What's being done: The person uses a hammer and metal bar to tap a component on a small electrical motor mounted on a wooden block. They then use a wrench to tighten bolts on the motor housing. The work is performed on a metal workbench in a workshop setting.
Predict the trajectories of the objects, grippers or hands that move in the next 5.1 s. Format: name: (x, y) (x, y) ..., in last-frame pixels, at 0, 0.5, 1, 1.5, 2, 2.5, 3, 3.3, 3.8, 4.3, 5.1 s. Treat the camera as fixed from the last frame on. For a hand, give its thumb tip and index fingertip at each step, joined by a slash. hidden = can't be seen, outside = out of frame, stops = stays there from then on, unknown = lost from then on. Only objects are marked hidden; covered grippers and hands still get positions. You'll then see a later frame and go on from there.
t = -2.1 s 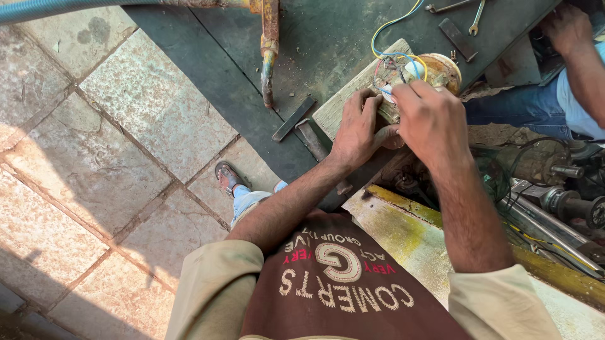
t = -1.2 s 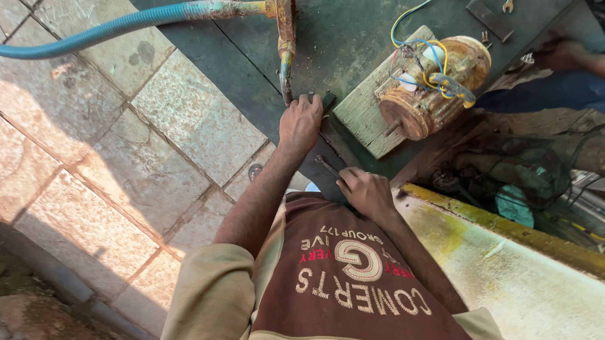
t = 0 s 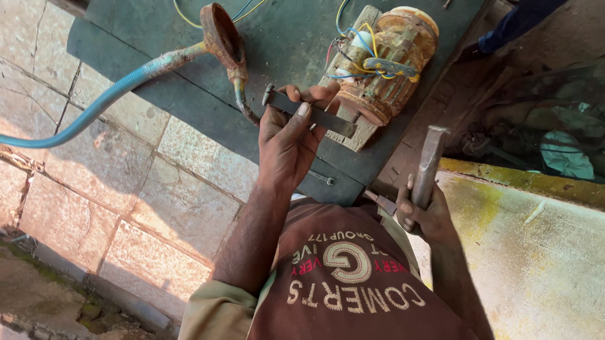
flat metal chisel bar: (310, 112) (365, 136) (352, 126) (338, 122) (316, 143) (330, 162) (330, 152) (328, 151) (314, 148) (339, 167) (341, 157)
thick steel hammering rod: (426, 175) (415, 179) (407, 186) (418, 186) (460, 231) (452, 187) (442, 189) (439, 190) (504, 282) (462, 194) (462, 199)
left hand: (304, 106)/(297, 98) (409, 156)/(418, 138) (415, 152)/(427, 132) (417, 149)/(427, 130) (404, 146)/(410, 127) (416, 170)/(424, 152) (419, 161)/(427, 141) (420, 160)/(425, 140) (409, 146)/(413, 128) (424, 170)/(433, 152) (426, 160)/(432, 143)
right hand: (402, 206)/(409, 183) (394, 208)/(404, 188) (394, 207)/(404, 187) (403, 206)/(419, 189) (441, 188)/(454, 188) (434, 186)/(451, 186) (427, 193)/(442, 194) (426, 194)/(442, 196) (504, 219)/(531, 224) (450, 195)/(468, 199) (443, 201)/(457, 205)

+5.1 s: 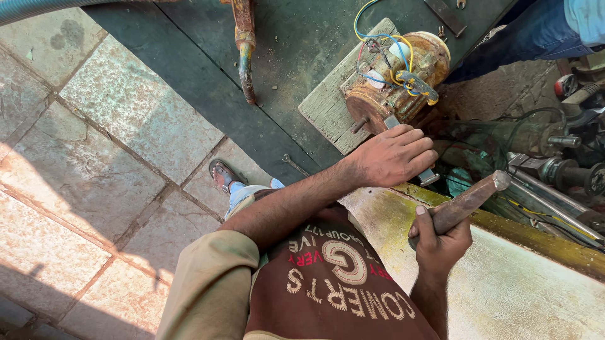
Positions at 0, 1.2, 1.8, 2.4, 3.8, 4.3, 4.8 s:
flat metal chisel bar: (409, 149) (410, 145) (402, 149) (404, 146) (399, 144) (399, 140) (390, 142)
thick steel hammering rod: (460, 207) (459, 204) (423, 202) (426, 205) (423, 205) (436, 221) (412, 204)
left hand: (421, 168)/(430, 154) (421, 163)/(430, 147) (411, 164)/(417, 150) (414, 163)/(420, 152) (409, 162)/(416, 150) (408, 158)/(414, 148) (397, 159)/(403, 149)
right hand: (422, 207)/(434, 212) (419, 202)/(431, 206) (400, 193)/(409, 196) (392, 201)/(402, 204) (390, 200)/(399, 202) (406, 201)/(419, 206) (382, 187)/(390, 199)

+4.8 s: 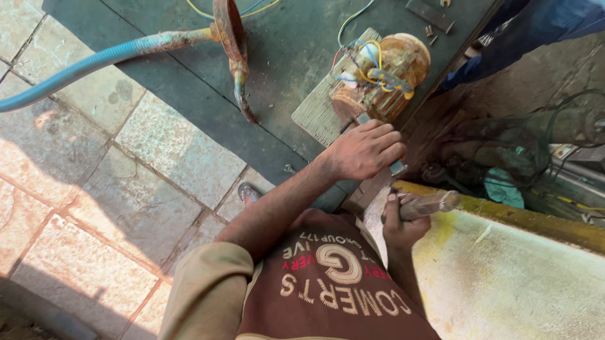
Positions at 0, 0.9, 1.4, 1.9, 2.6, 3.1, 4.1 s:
thick steel hammering rod: (423, 206) (411, 204) (413, 207) (490, 290) (407, 198) (407, 199) (416, 199)
right hand: (389, 192)/(398, 203) (381, 202)/(392, 202) (382, 204)/(393, 205) (464, 223)/(473, 238) (384, 195)/(391, 202) (384, 197)/(390, 204) (396, 193)/(402, 199)

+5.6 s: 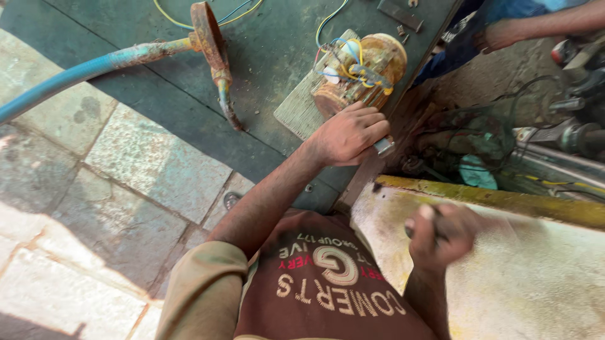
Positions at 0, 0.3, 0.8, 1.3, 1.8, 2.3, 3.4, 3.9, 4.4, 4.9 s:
flat metal chisel bar: (372, 133) (371, 133) (370, 142) (372, 140) (371, 139) (375, 138) (371, 140) (371, 139) (375, 138) (360, 133)
thick steel hammering rod: (463, 228) (393, 169) (410, 199) (408, 199) (407, 197) (507, 267) (408, 194) (408, 195) (445, 207) (403, 195)
left hand: (373, 151)/(378, 135) (369, 163)/(380, 147) (379, 164)/(383, 152) (388, 157)/(383, 147) (390, 154)/(386, 144) (384, 159)/(387, 142) (389, 156)/(385, 145) (392, 154)/(386, 145) (384, 154)/(387, 144) (372, 150)/(373, 139)
right hand: (421, 202)/(421, 218) (373, 191)/(389, 180) (384, 202)/(394, 201) (383, 203)/(394, 197) (383, 206)/(398, 188) (450, 219)/(443, 228) (385, 203)/(391, 195) (385, 203)/(393, 201) (417, 202)/(422, 204) (378, 200)/(386, 191)

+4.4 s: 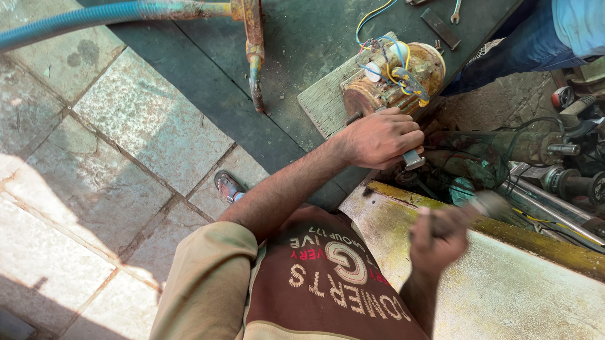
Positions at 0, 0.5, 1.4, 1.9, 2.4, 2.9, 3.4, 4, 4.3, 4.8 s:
flat metal chisel bar: (399, 138) (385, 130) (397, 140) (397, 139) (397, 140) (385, 145) (390, 143) (393, 141) (399, 140) (359, 133)
thick steel hammering rod: (456, 217) (413, 199) (405, 199) (408, 202) (496, 260) (418, 202) (400, 204) (400, 204) (470, 229) (411, 193)
left hand: (405, 156)/(411, 146) (394, 150)/(398, 139) (415, 160)/(410, 148) (412, 158)/(413, 147) (405, 157)/(413, 148) (391, 163)/(399, 157) (405, 161)/(403, 150) (405, 160)/(408, 150) (401, 153)/(407, 145) (370, 153)/(373, 143)
right hand: (427, 208)/(433, 211) (385, 199)/(394, 192) (382, 205)/(390, 206) (386, 206)/(393, 209) (446, 222)/(443, 233) (393, 203)/(398, 206) (381, 206)/(389, 205) (381, 207)/(388, 208) (435, 216)/(431, 237) (386, 201)/(395, 197)

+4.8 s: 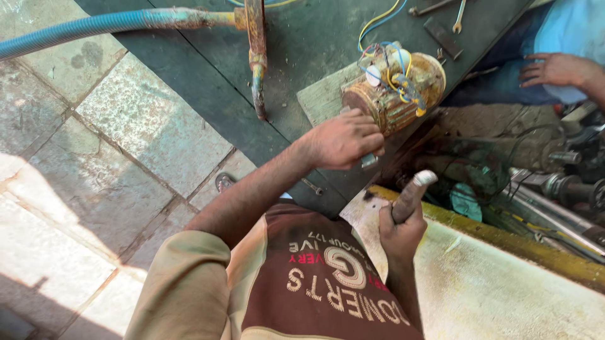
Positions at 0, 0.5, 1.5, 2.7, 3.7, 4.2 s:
small steel wrench: (310, 185) (310, 185) (304, 185) (378, 130) (359, 121) (311, 181)
flat metal chisel bar: (358, 137) (292, 95) stops
thick steel hammering rod: (409, 197) (361, 192) (324, 165) stops
left hand: (369, 157)/(372, 146) (300, 109)/(294, 88) (265, 123)/(267, 114) (286, 121)/(283, 109) stops
right hand: (385, 204)/(394, 200) (358, 208)/(368, 200) (318, 192)/(324, 185) (386, 133)/(394, 131) (379, 121)/(374, 118) (337, 187)/(339, 177)

